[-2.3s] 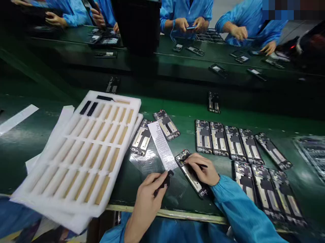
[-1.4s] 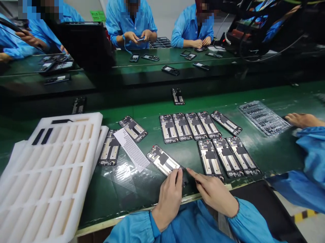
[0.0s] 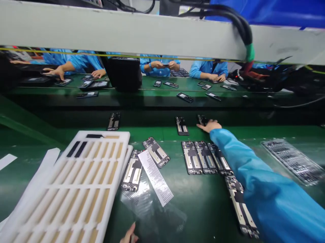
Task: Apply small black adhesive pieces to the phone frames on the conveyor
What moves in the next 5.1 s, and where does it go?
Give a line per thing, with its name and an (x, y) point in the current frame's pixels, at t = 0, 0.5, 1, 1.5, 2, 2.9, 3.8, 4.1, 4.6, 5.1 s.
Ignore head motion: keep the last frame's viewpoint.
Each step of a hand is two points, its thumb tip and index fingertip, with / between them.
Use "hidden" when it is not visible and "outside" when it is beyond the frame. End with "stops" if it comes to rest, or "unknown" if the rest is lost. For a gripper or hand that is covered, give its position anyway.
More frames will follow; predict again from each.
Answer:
black tweezers: hidden hidden (184, 212) (177, 232) outside (175, 240) (170, 217) (172, 215) (174, 218) (176, 235)
black and silver phone frame: (196, 134) (185, 178) (186, 204) stops
bunch of small black plastic parts: (145, 233) outside outside outside outside outside hidden hidden (142, 237) (152, 242)

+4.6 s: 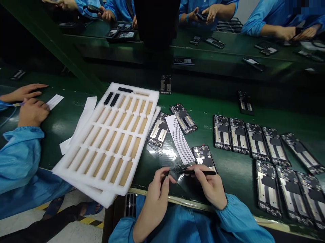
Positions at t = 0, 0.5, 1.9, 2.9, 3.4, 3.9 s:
black tweezers: (197, 173) (201, 184) (185, 129) (217, 149) (213, 150) (275, 200)
bunch of small black plastic parts: (165, 177) (176, 182) hidden hidden (183, 170) (217, 185)
left hand: (167, 179)/(171, 170) (180, 185)/(184, 182) (165, 146)/(172, 135) (175, 156)/(177, 142) (184, 173)/(186, 163) (214, 191)/(219, 181)
right hand: (194, 169)/(186, 171) (197, 180)/(187, 182) (183, 127)/(179, 130) (215, 145)/(207, 146) (212, 147)/(203, 150) (266, 196)/(252, 175)

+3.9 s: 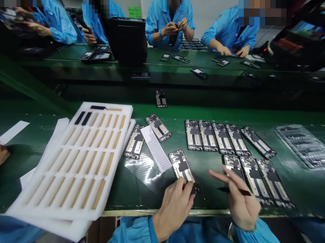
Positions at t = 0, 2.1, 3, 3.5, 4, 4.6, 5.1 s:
black tweezers: (235, 191) hidden (198, 173) (166, 188) (172, 192) (170, 191) (172, 180)
black and silver phone frame: (161, 98) (178, 107) (197, 182) stops
bunch of small black plastic parts: (86, 118) (86, 116) hidden hidden (136, 203) (146, 197) (127, 195)
left hand: (190, 195)/(194, 183) (88, 117)/(84, 115) unknown
right hand: (228, 189)/(217, 172) (172, 110)/(184, 110) (205, 161)/(191, 171) (161, 187)/(158, 192) (171, 187)/(162, 188) (168, 187)/(160, 187) (169, 177)/(163, 179)

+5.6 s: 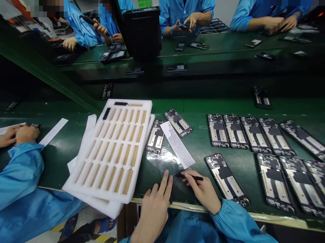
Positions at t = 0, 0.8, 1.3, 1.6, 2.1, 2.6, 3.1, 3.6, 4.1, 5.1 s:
black tweezers: (189, 177) (193, 176) (209, 195) (212, 195) (215, 197) (186, 163) (171, 146) (173, 153) (173, 154) (183, 151)
bunch of small black plastic parts: (157, 187) (162, 188) (171, 188) (174, 188) (177, 189) (150, 178) (160, 173) hidden hidden hidden
left hand: (157, 200)/(171, 177) (164, 189)/(168, 178) (179, 193)/(184, 188) (183, 192)/(188, 186) (184, 194)/(191, 184) (157, 178)/(160, 169) (154, 176)/(155, 162) (151, 189)/(160, 165) (152, 190)/(161, 165) (153, 196)/(164, 169)
right hand: (187, 176)/(180, 175) (192, 174)/(185, 175) (207, 191)/(196, 190) (210, 192)/(198, 191) (219, 200)/(204, 193) unknown

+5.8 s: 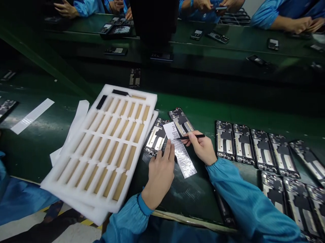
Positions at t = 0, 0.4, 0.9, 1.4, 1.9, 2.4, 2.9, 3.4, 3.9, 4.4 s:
black tweezers: (191, 137) (189, 135) (185, 131) (190, 127) (235, 172) (230, 171) (232, 173) (232, 172) (231, 171) (256, 178)
bunch of small black plastic parts: hidden (175, 154) (175, 154) hidden hidden hidden (197, 169) (202, 160) stops
left hand: (162, 166)/(172, 145) (164, 161)/(172, 142) (164, 160)/(172, 141) (164, 158)/(172, 142) (191, 195)/(206, 174) (192, 188)/(206, 171) (203, 170)/(202, 165) (206, 166)/(204, 169) stops
right hand: (189, 134)/(184, 138) (187, 132)/(182, 137) (180, 129)/(179, 135) (190, 125)/(182, 130) (236, 168)/(222, 165) (231, 168)/(220, 170) (230, 170)/(221, 171) (229, 170)/(222, 170) (229, 169)/(222, 170) (262, 172)/(240, 170)

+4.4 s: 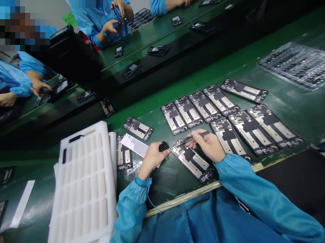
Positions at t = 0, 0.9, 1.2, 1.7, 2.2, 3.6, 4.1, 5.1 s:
black tweezers: (194, 138) (256, 170) (259, 173) hidden hidden (163, 188) (152, 193) (141, 169)
black and silver phone frame: (193, 161) (193, 161) (193, 161) (190, 164) (147, 94) (114, 118) stops
bunch of small black plastic parts: (164, 146) (212, 180) (213, 181) (150, 193) (133, 207) hidden (134, 214) (130, 198)
left hand: (170, 149)/(167, 153) (206, 180)/(210, 169) (203, 180)/(208, 168) (156, 185)/(155, 176) (135, 202)/(137, 195) (149, 222)/(158, 199) (126, 202)/(142, 195) (129, 199)/(128, 186)
right hand: (190, 132)/(186, 138) (257, 162)/(243, 163) (244, 158)/(229, 156) (200, 159)/(203, 160) (157, 101)/(165, 106) (158, 189)/(155, 190) (150, 190)/(145, 193) (138, 168)/(140, 170)

